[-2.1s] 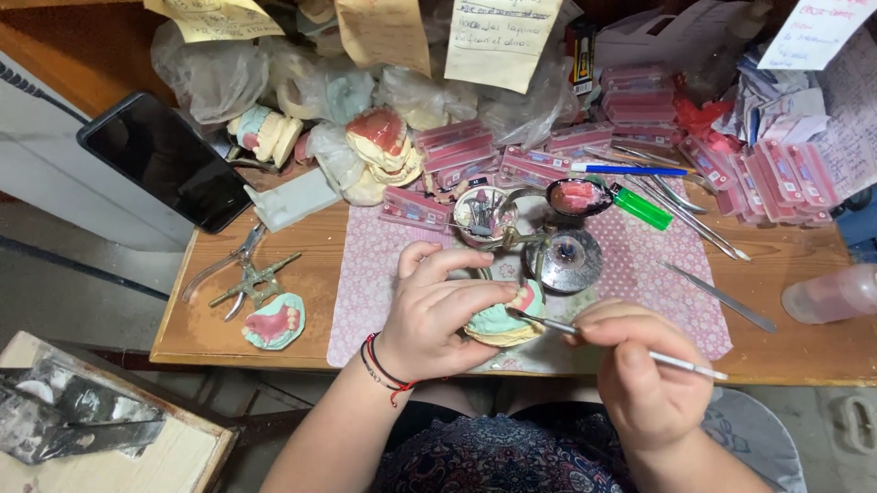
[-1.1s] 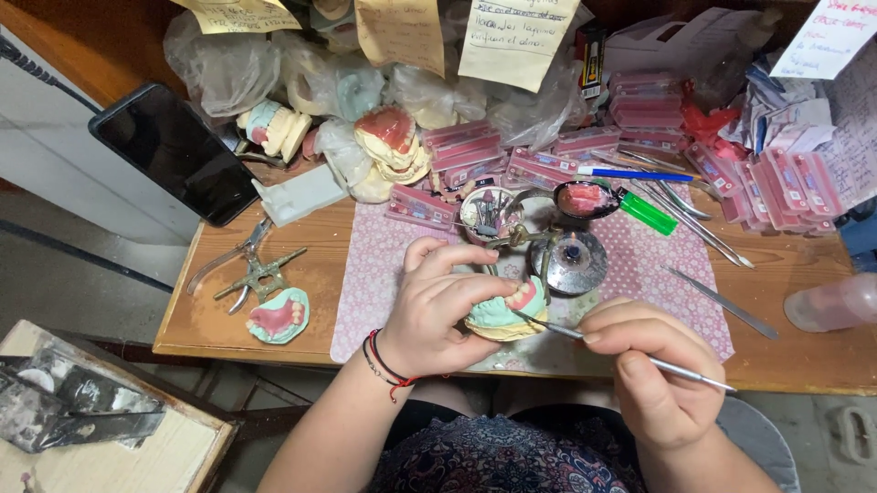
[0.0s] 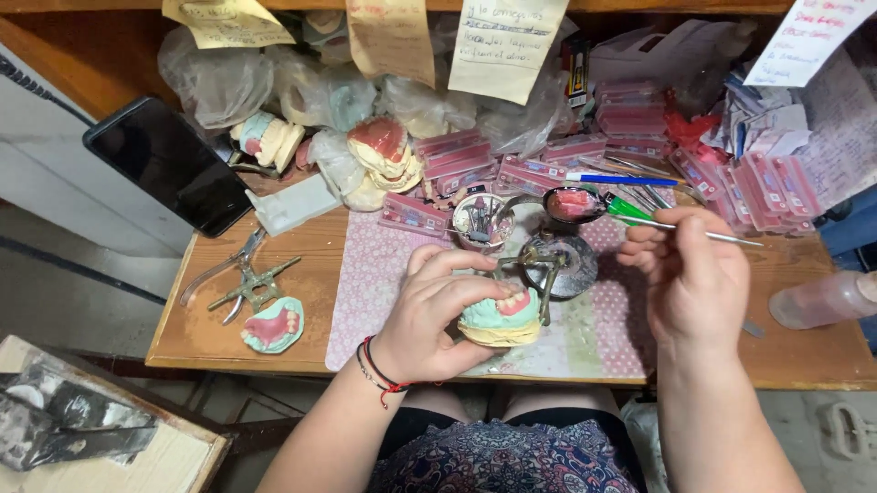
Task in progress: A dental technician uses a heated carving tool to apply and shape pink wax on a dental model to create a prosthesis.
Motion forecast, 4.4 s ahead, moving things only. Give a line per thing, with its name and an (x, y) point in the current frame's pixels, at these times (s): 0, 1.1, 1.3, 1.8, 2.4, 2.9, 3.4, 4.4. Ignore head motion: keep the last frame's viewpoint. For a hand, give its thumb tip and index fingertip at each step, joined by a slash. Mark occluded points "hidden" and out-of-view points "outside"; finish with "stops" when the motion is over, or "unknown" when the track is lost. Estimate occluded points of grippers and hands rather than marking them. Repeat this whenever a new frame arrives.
dental model with pink wax on metal articulator: (502, 314) (505, 319) (506, 320) (507, 322) (507, 319) (520, 325) (491, 344) (483, 291)
metal wax carving tool: (681, 230) (636, 320) (625, 314) (625, 293) (658, 291) (600, 320) (568, 327) (666, 247)
left hand: (508, 338)/(506, 292) (506, 344)/(513, 299) (506, 346)/(516, 300) (505, 345)/(517, 303) (506, 340)/(514, 306) (532, 361)/(536, 334) (506, 408)/(482, 305) (508, 347)/(462, 276)
right hand: (690, 215)/(661, 218) (647, 320)/(615, 320) (630, 314)/(602, 316) (639, 287)/(619, 288) (667, 285)/(629, 275) (525, 379)/(585, 352) (526, 402)/(550, 357) (675, 233)/(641, 235)

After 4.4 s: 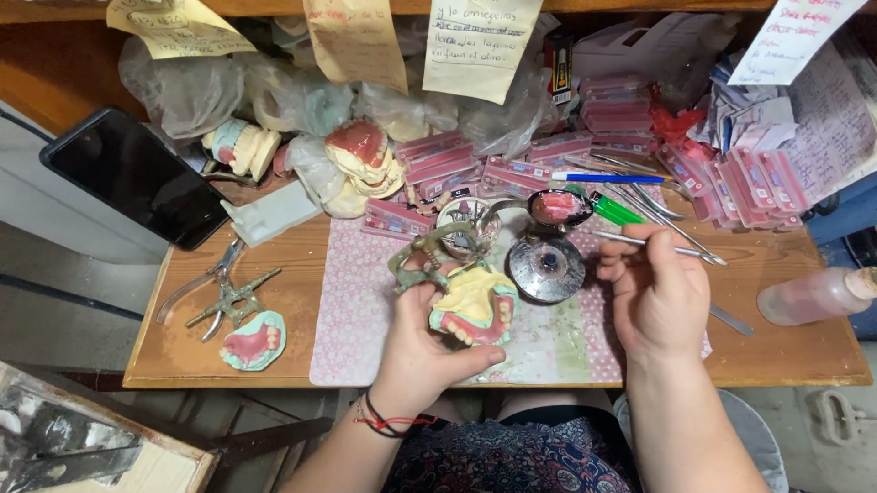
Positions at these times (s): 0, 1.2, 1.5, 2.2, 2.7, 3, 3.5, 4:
dental model with pink wax on metal articulator: (469, 294) (465, 300) (461, 300) (455, 300) (452, 301) stops
metal wax carving tool: (652, 244) (587, 324) (588, 336) (645, 280) (639, 245) (569, 307) (562, 344) (553, 352)
left hand: (495, 351)/(447, 279) (489, 357)/(447, 292) (483, 355)/(441, 300) (475, 351)/(430, 254) (470, 349)/(425, 253) stops
right hand: (661, 230)/(627, 232) (590, 331)/(563, 320) (589, 342)/(567, 329) (651, 264)/(623, 261) (650, 238)/(624, 230) (584, 314)/(558, 302) (561, 353)/(542, 332) (553, 364)/(536, 341)

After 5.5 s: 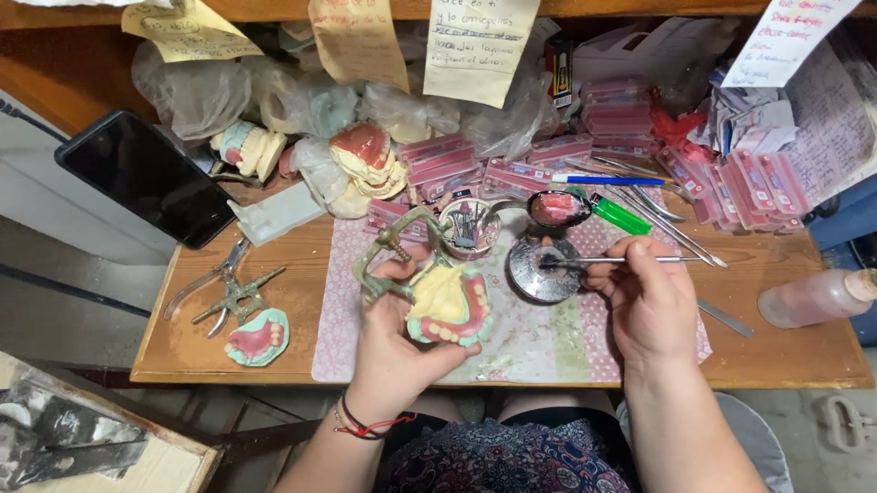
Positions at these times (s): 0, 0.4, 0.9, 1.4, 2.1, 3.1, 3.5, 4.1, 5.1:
dental model with pink wax on metal articulator: (440, 292) (434, 274) (461, 257) (482, 204) (446, 206) outside outside (366, 291) (485, 251)
metal wax carving tool: (623, 260) (592, 323) (615, 310) (619, 296) (621, 282) outside (427, 368) (628, 277) (633, 246)
left hand: (476, 343)/(417, 274) (456, 331)/(397, 270) (483, 320)/(408, 204) (499, 261)/(446, 197) (464, 262)/(395, 202) outside outside (415, 346)/(277, 220) (495, 329)/(488, 189)
right hand: (634, 245)/(619, 251) (580, 299)/(581, 328) (606, 278)/(605, 310) (612, 267)/(607, 298) (626, 253)/(607, 277) outside (376, 423)/(413, 388) (613, 263)/(589, 257) (632, 236)/(609, 233)

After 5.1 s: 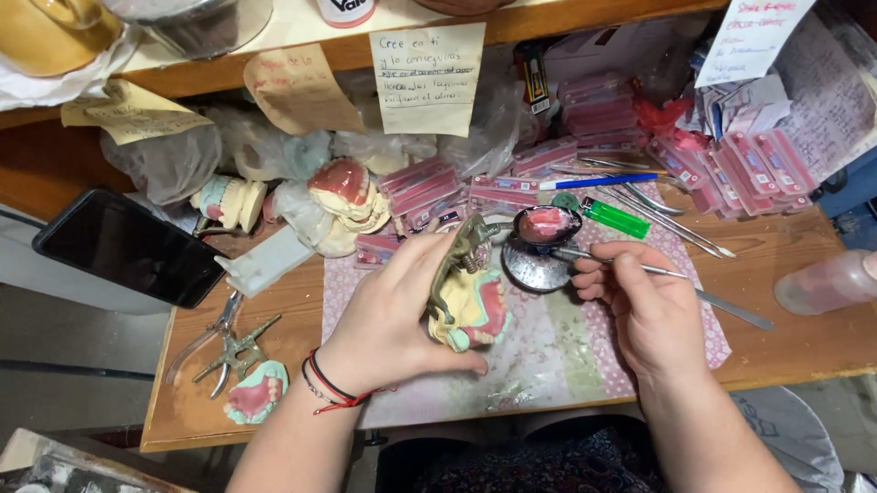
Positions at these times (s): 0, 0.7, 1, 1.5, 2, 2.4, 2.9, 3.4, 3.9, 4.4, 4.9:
dental model with pink wax on metal articulator: (463, 296) (465, 302) (467, 305) (470, 311) (472, 319) (469, 322) (472, 329) (466, 312) (466, 318) (466, 324) (469, 326)
metal wax carving tool: (622, 263) (619, 264) (620, 262) (629, 249) (605, 296) (602, 311) (568, 330) (639, 243) (615, 258) (579, 303) (542, 335)
left hand: (485, 376)/(457, 231) (484, 367)/(470, 244) (486, 378)/(466, 241) (489, 384)/(468, 238) (491, 395)/(477, 235) (489, 395)/(482, 247) (487, 405)/(484, 250) (491, 378)/(476, 239) (494, 384)/(481, 244) (492, 391)/(489, 254) (494, 391)/(490, 257)
right hand: (620, 254)/(597, 251) (623, 256)/(596, 251) (630, 252)/(607, 253) (645, 239)/(620, 241) (629, 290)/(601, 291) (617, 312)/(596, 311) (565, 333)/(549, 331) (651, 226)/(620, 231) (641, 240)/(611, 248) (569, 302)/(551, 302) (541, 349)/(527, 340)

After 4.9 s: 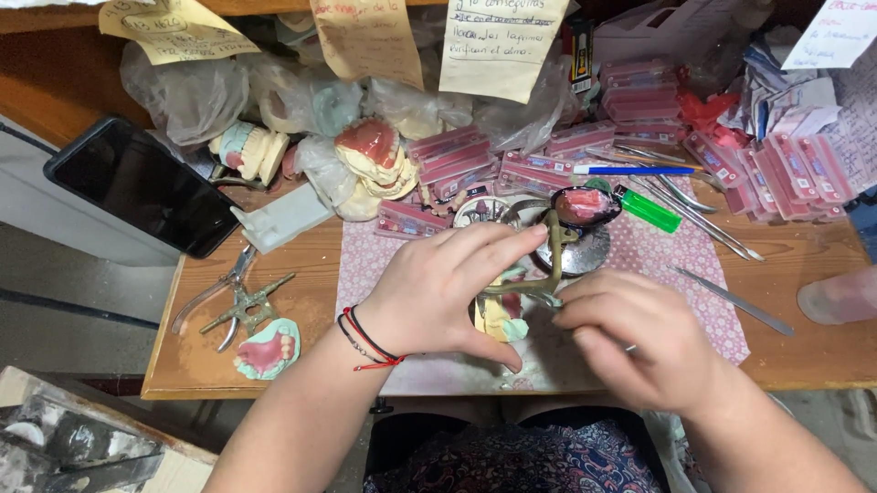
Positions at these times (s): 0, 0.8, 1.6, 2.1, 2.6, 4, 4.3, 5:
dental model with pink wax on metal articulator: (502, 304) (501, 290) (505, 298) (489, 275) (499, 283) (493, 277) (497, 279) (494, 271)
metal wax carving tool: (581, 319) (684, 235) (595, 340) (691, 239) (643, 285) (685, 243) (608, 321) (692, 231)
left hand: (520, 372)/(534, 234) (522, 369)/(518, 216) (516, 380)/(525, 229) (504, 350)/(493, 191) (502, 368)/(507, 220) (505, 359)/(489, 226) (509, 363)/(503, 232) (506, 338)/(481, 223)
right hand: (580, 333)/(562, 323) (712, 223)/(666, 225) (584, 349)/(560, 328) (698, 223)/(662, 225) (663, 276)/(627, 279) (707, 231)/(670, 232) (603, 324)/(580, 314) (702, 212)/(668, 216)

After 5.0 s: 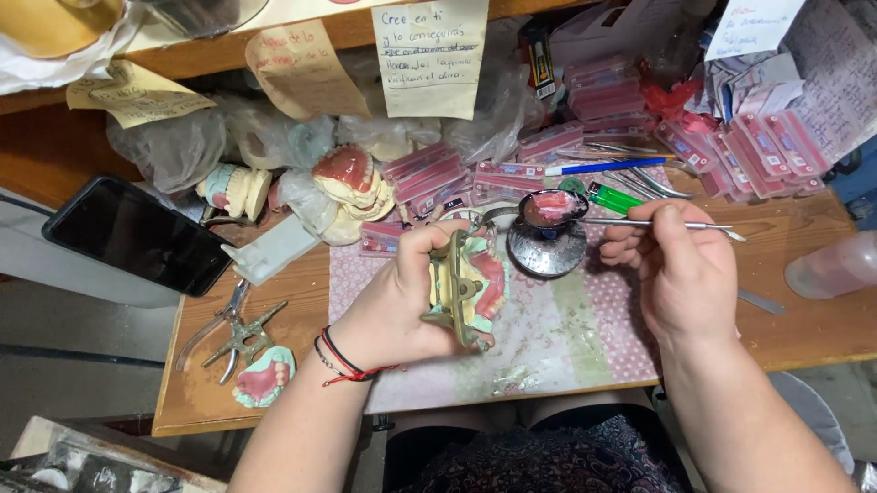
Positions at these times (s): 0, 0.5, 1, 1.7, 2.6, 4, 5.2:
dental model with pink wax on metal articulator: (463, 285) (470, 291) (475, 295) (478, 295) (485, 297) (479, 293) (480, 289)
metal wax carving tool: (658, 225) (604, 276) (581, 299) (649, 221) (580, 299) (654, 229) (657, 219)
left hand: (483, 349)/(445, 239) (476, 331)/(456, 266) (493, 347)/(460, 262) (445, 310)/(456, 269) (465, 324)/(469, 269) (470, 303)/(459, 269) (460, 303)/(458, 266)
right hand: (663, 205)/(634, 211) (609, 273)/(584, 275) (566, 299)/(554, 297) (658, 205)/(637, 210) (560, 298)/(551, 292) (666, 214)/(637, 217) (671, 205)/(648, 208)

